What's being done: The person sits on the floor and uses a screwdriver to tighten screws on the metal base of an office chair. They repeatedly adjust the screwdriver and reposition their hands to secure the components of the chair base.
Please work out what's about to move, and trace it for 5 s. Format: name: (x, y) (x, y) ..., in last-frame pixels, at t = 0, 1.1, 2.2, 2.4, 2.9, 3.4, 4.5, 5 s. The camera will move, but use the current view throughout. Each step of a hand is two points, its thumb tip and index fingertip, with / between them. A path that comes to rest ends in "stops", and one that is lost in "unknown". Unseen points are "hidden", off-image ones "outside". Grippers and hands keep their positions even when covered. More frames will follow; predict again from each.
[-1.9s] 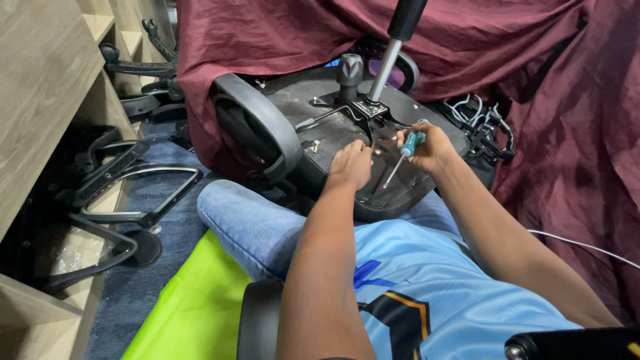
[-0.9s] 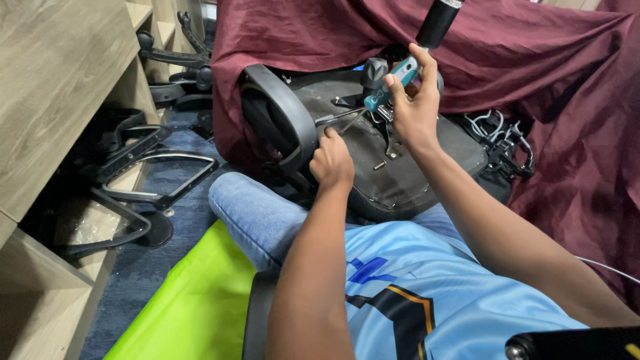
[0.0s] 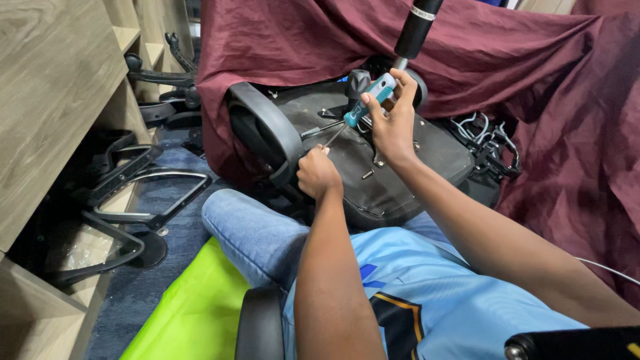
teal and white screwdriver: (360, 109) (345, 97) (344, 99) (341, 98) (350, 91) (346, 93) (354, 92) (362, 90)
left hand: (322, 148)/(322, 152) (330, 153)/(325, 143) (343, 128)/(333, 99) (344, 127)/(335, 97) (352, 129)/(340, 101) (352, 130)/(333, 95) (354, 102)/(347, 74) (360, 109)/(352, 80)
right hand: (364, 98)/(393, 72) (349, 92)/(362, 51) (343, 91)/(357, 59) (348, 86)/(354, 55) (353, 93)/(366, 53) (348, 93)/(355, 57) (358, 90)/(359, 59) (358, 93)/(365, 64)

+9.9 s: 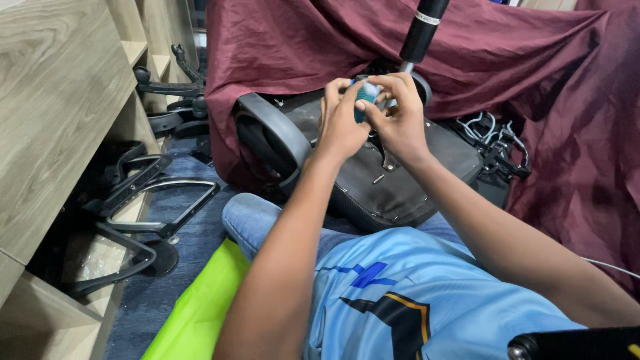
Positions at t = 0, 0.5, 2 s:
right hand: (363, 105)/(370, 79) (367, 103)/(371, 78) (370, 109)/(382, 85)

